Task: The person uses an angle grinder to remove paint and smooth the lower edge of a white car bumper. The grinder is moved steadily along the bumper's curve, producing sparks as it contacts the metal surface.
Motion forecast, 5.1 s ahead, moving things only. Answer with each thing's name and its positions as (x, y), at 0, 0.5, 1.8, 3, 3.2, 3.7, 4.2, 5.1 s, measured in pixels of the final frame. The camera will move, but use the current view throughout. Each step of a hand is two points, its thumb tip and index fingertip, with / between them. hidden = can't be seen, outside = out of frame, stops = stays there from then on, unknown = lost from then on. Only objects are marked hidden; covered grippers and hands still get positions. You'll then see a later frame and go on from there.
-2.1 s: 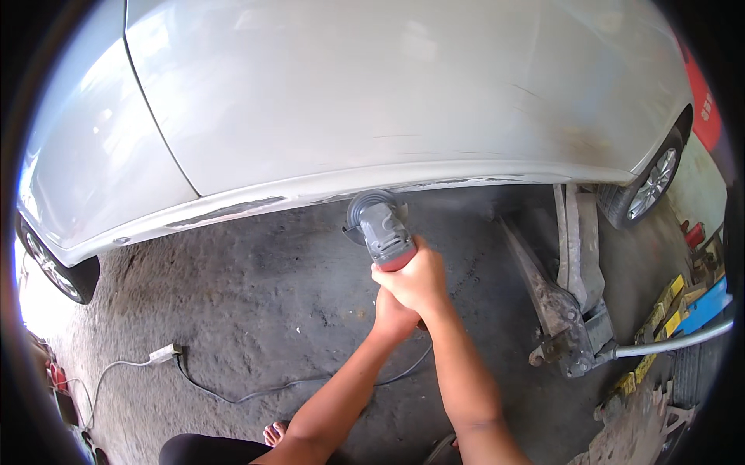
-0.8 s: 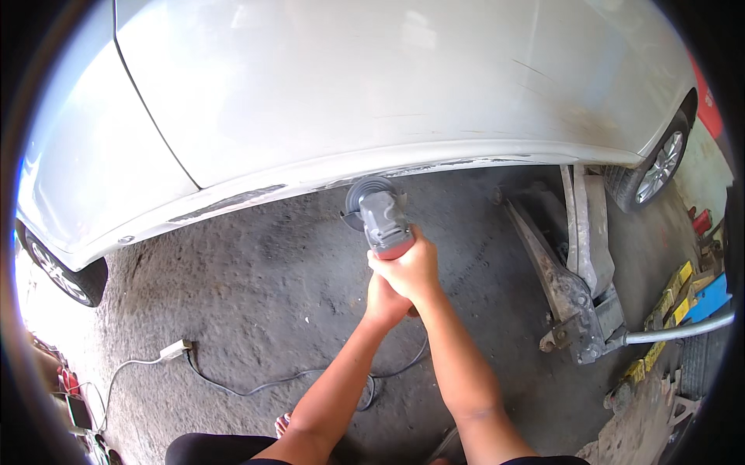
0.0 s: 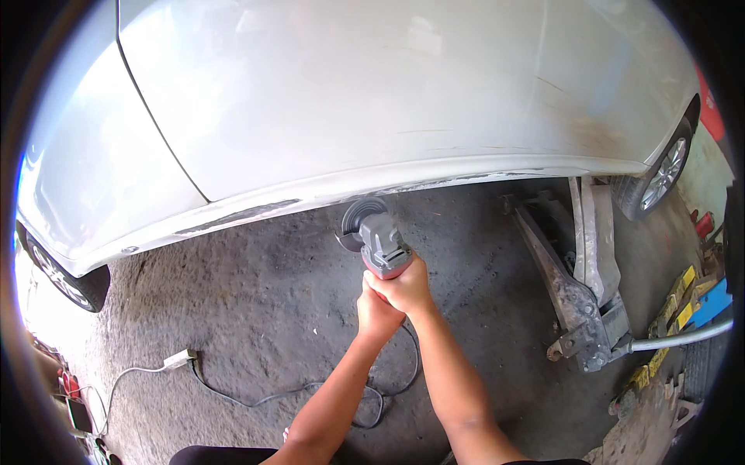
red and grey angle grinder: (385, 252) (401, 247) (399, 248) (393, 249) (391, 255) (405, 249) (406, 244) (409, 243)
left hand: (411, 291)/(385, 274) (415, 289)/(390, 273) (423, 289)/(396, 270) (406, 287)/(380, 277) (420, 296)/(392, 279) (442, 303)/(413, 272) (446, 300)/(416, 267) (447, 300)/(420, 266)
right hand: (367, 272)/(382, 251) (377, 270)/(391, 249) (380, 267)/(395, 246) (371, 268)/(379, 254) (373, 274)/(388, 257) (384, 270)/(408, 256) stops

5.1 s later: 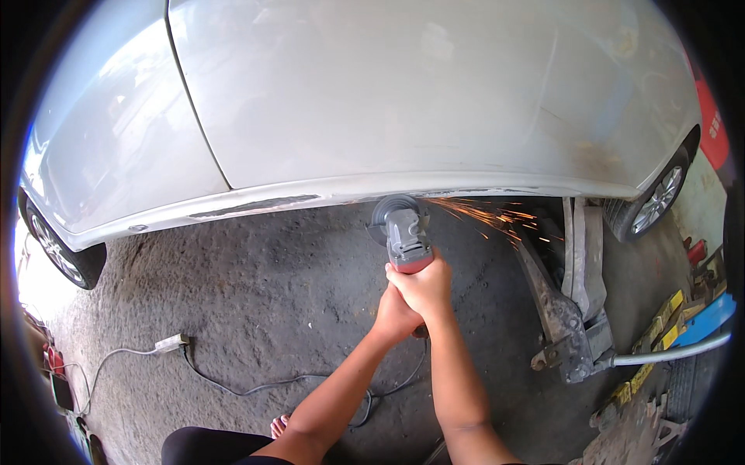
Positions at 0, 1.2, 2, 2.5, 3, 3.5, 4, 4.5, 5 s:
red and grey angle grinder: (409, 246) (412, 247) (425, 247) (421, 247) (423, 247) (423, 246) (430, 244) (424, 245) (433, 244)
left hand: (440, 302)/(417, 269) (443, 300)/(419, 269) (448, 298)/(428, 270) (454, 300)/(427, 270) (447, 298)/(430, 270) (445, 298)/(431, 273) (456, 302)/(432, 268) (453, 302)/(438, 276) (459, 305)/(445, 277)
right hand: (388, 266)/(411, 255) (392, 266)/(414, 252) (404, 264)/(423, 254) (404, 265)/(423, 253) (403, 264)/(424, 253) (402, 263)/(424, 251) (407, 262)/(431, 251) (405, 265)/(430, 253) (414, 261)/(435, 254)

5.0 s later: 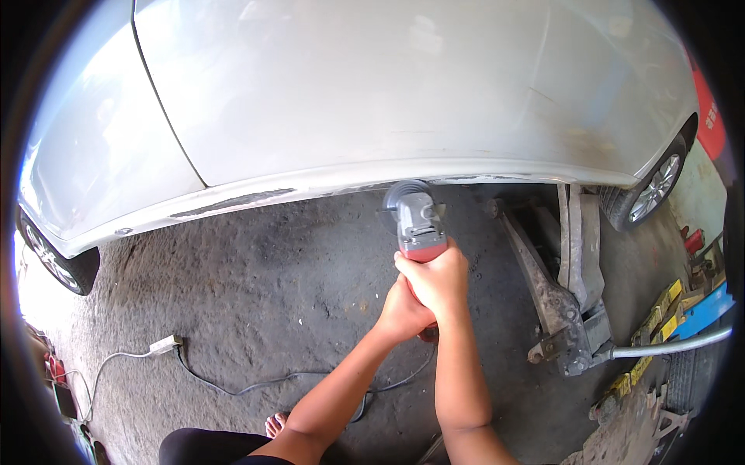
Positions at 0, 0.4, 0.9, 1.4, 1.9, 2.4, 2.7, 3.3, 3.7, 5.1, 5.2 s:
red and grey angle grinder: (420, 235) (388, 241) (390, 240) (389, 238) (390, 237) (389, 239) (389, 242) (387, 244) stops
left hand: (450, 299)/(434, 269) (432, 297)/(415, 267) (436, 298)/(415, 263) (435, 296)/(418, 267) (435, 294)/(418, 265) (436, 294)/(421, 271) (436, 295)/(417, 268) stops
right hand: (400, 254)/(423, 246) (372, 265)/(398, 249) (373, 263)/(400, 246) (374, 262)/(403, 247) (373, 263)/(403, 246) (375, 263)/(402, 247) (374, 265)/(400, 248) (370, 267)/(397, 247) (368, 267)/(393, 248) stops

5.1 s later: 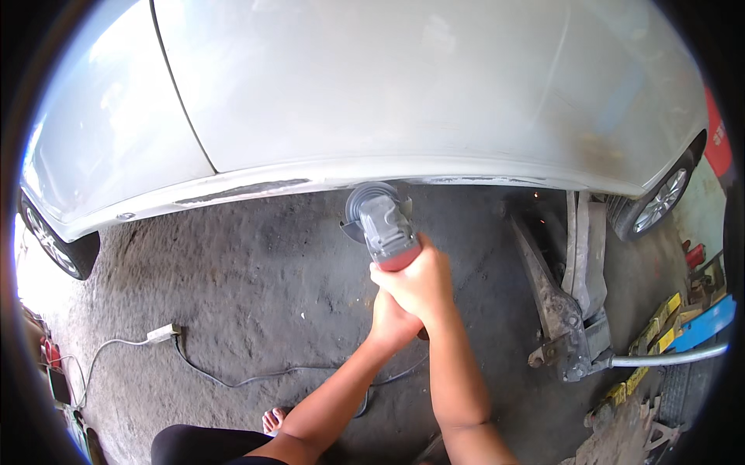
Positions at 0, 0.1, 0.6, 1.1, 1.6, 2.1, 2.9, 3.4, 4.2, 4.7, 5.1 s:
red and grey angle grinder: (391, 242) (397, 241) (394, 244) (399, 239) (401, 241) (406, 239) (412, 237) (409, 239) (400, 240) (412, 240) (410, 234)
left hand: (440, 296)/(422, 267) (443, 297)/(425, 267) (441, 298)/(425, 269) (445, 295)/(427, 267) (445, 295)/(428, 267) (449, 295)/(433, 270) (455, 298)/(436, 265) (453, 300)/(436, 270) (446, 297)/(429, 270) (455, 301)/(435, 267) (454, 297)/(429, 260)
right hand: (378, 265)/(403, 246) (379, 266)/(404, 246) (378, 267)/(404, 247) (382, 263)/(409, 244) (382, 263)/(409, 246) (388, 260)/(413, 244) (394, 258)/(420, 243) (390, 261)/(417, 245) (383, 264)/(410, 246) (390, 261)/(415, 247) (392, 257)/(416, 242)

